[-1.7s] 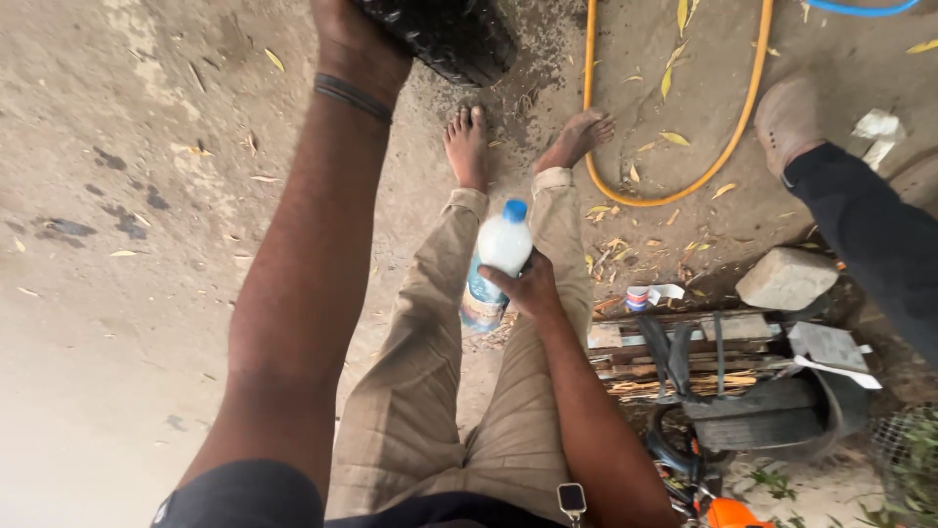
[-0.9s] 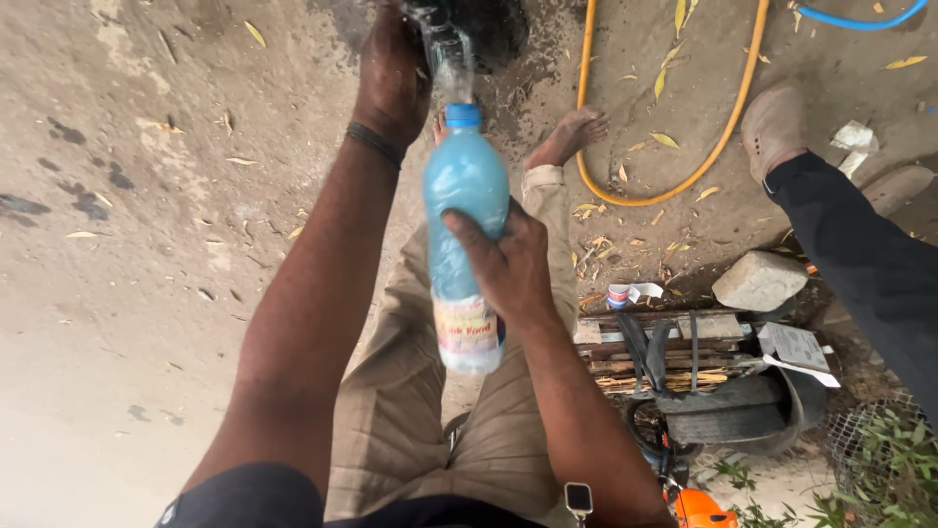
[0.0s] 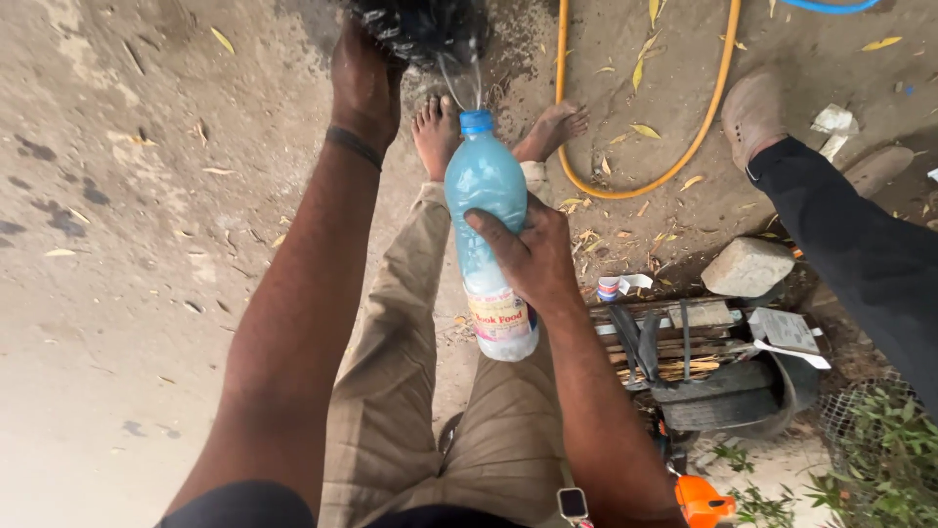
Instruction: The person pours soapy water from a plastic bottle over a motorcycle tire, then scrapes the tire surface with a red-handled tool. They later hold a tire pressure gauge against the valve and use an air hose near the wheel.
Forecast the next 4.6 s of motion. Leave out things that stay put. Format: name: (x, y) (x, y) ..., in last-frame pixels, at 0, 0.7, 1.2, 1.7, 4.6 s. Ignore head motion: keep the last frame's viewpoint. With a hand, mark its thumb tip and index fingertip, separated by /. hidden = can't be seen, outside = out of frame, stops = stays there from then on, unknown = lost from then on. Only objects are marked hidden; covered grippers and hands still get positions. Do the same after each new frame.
plastic bottle with blue cap: (491, 239) (483, 265) (476, 267) (475, 260) (454, 258)
black motorcycle tire: (425, 32) (394, 1) outside outside (410, 1)
right hand: (478, 220)/(483, 212) (443, 268)/(468, 224) (440, 272)/(463, 224) (444, 242)/(463, 217) (437, 240)/(442, 225)

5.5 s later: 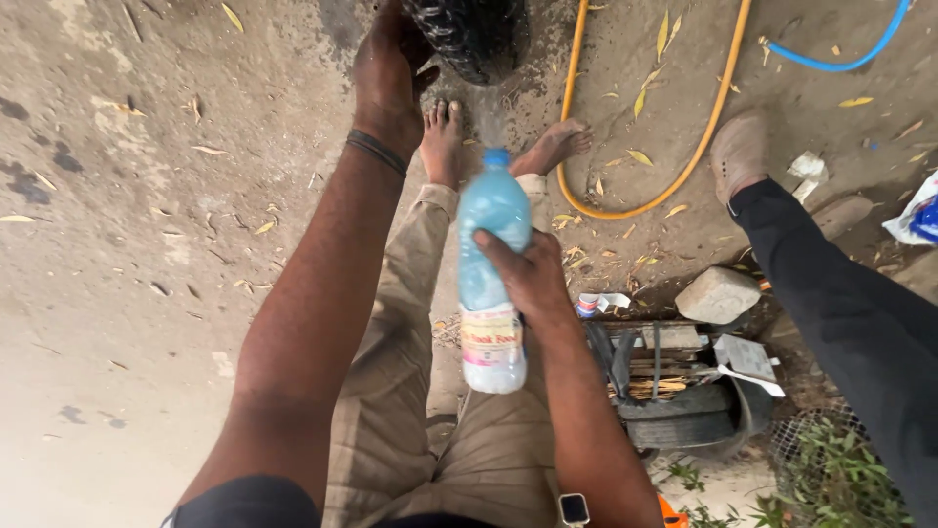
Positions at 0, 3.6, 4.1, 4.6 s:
plastic bottle with blue cap: (494, 273) (489, 271) (473, 236) (516, 250)
black motorcycle tire: (469, 37) hidden hidden (456, 54)
right hand: (473, 229)/(471, 233) (466, 271)/(483, 241) (453, 234)/(456, 220) (498, 241)/(506, 233)

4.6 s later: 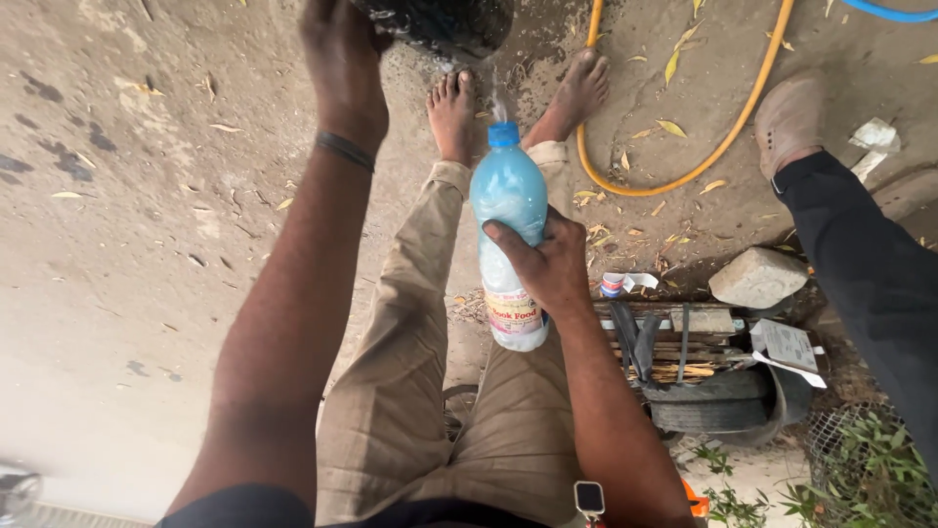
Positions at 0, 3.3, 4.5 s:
plastic bottle with blue cap: (511, 239) hidden (317, 69)
black motorcycle tire: (443, 26) (310, 78) hidden
yellow bucket with gauge and hoses: hidden (715, 113) (686, 118)
grey ribbed container: hidden (713, 62) (511, 160)
left hand: outside (330, 111)/(306, 87) (377, 179)/(364, 169)
right hand: (491, 230)/(504, 220) (678, 124)/(689, 109) (651, 73)/(669, 43)

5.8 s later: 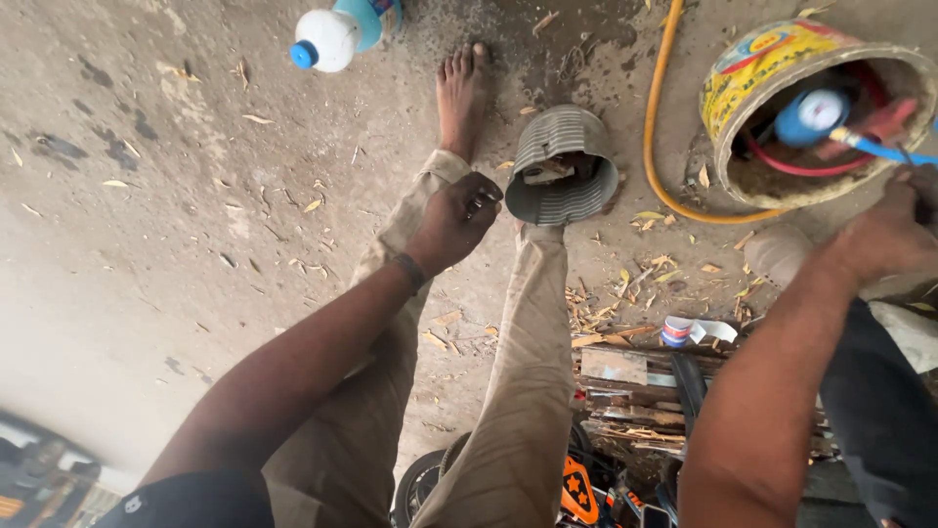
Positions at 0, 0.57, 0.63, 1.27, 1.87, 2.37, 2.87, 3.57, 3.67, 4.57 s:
red-handled reamer tool: (884, 120) (626, 189) (588, 225) (593, 227) (567, 145) (571, 100) (532, 133) (517, 150) stops
left hand: (494, 207)/(495, 196) (569, 242)/(577, 172) (581, 252)/(590, 175) (500, 147)/(493, 170) (482, 190)/(465, 172) (402, 152)/(385, 137) (375, 79)/(292, 41) (378, 133)/(322, 85) (382, 141)/(335, 96) (394, 156)/(381, 128)
right hand: (921, 142)/(937, 137) (707, 222)/(732, 225) (648, 244)/(663, 245) (550, 216)/(561, 190) (530, 138)/(567, 95) (502, 57)/(551, 26) (486, 79)/(521, 44) (468, 87)/(502, 52) (464, 69)/(492, 44) (461, 73)/(482, 59)

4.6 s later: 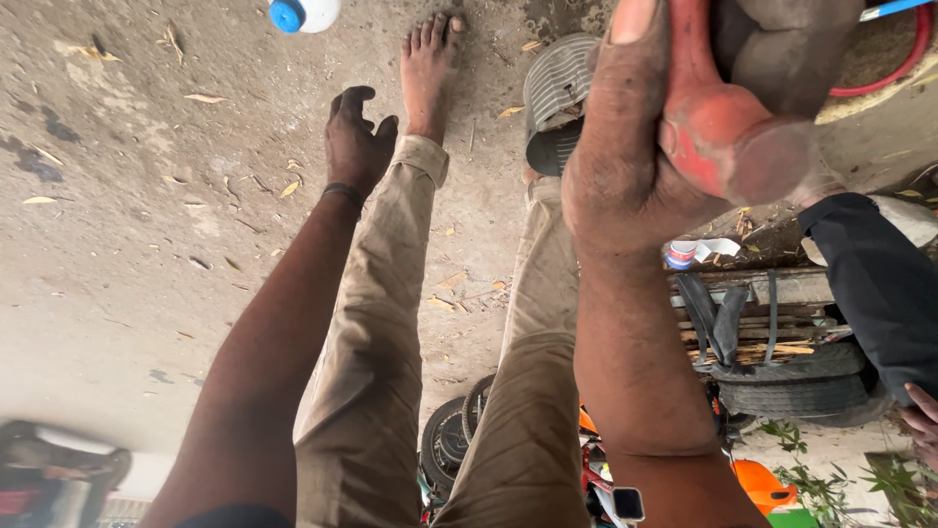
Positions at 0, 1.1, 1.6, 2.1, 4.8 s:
red-handled reamer tool: (715, 103) (744, 21) outside (807, 6) hidden
left hand: (395, 117)/(372, 87) outside/(751, 28) outside/(783, 10) outside (570, 209)/(566, 218)
right hand: (639, 16)/outside (739, 33)/outside unknown

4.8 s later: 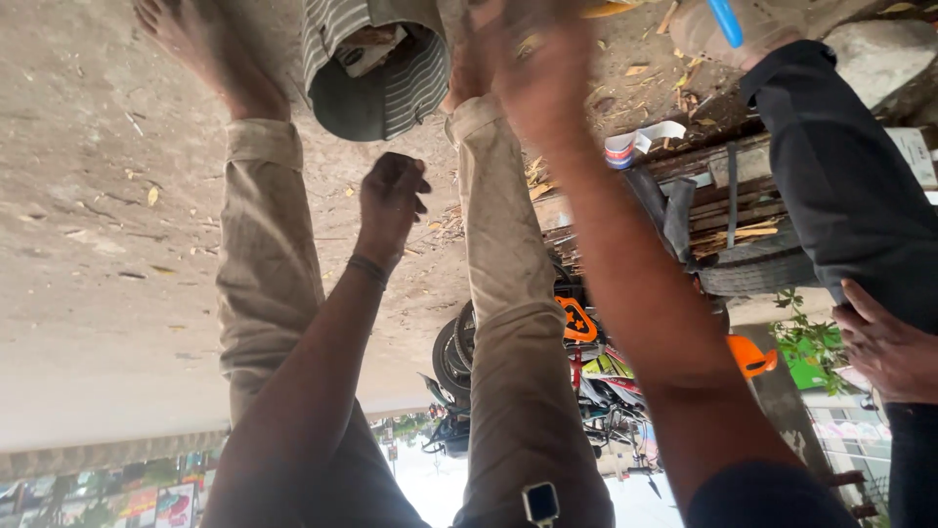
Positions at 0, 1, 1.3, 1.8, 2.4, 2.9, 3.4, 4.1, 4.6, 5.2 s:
red and black plug insertion tool: hidden (435, 232) (411, 206) (442, 191) (461, 193) (439, 155) (385, 165) (379, 163) (411, 114) (376, 142)
card of brown tire plug strips: (372, 50) (421, 156) (378, 133) (407, 125) (409, 107) (366, 143) (320, 112) (251, 100) (347, 106) (313, 114)
left hand: (418, 162)/(419, 172) (389, 145)/(378, 130) (371, 148)/(365, 144) (353, 139)/(361, 149) (365, 140)/(352, 140) (346, 131)/(343, 118) (316, 123)/(296, 93) (275, 110)/(268, 88) (339, 127)/(329, 121) (332, 120)/(333, 96)

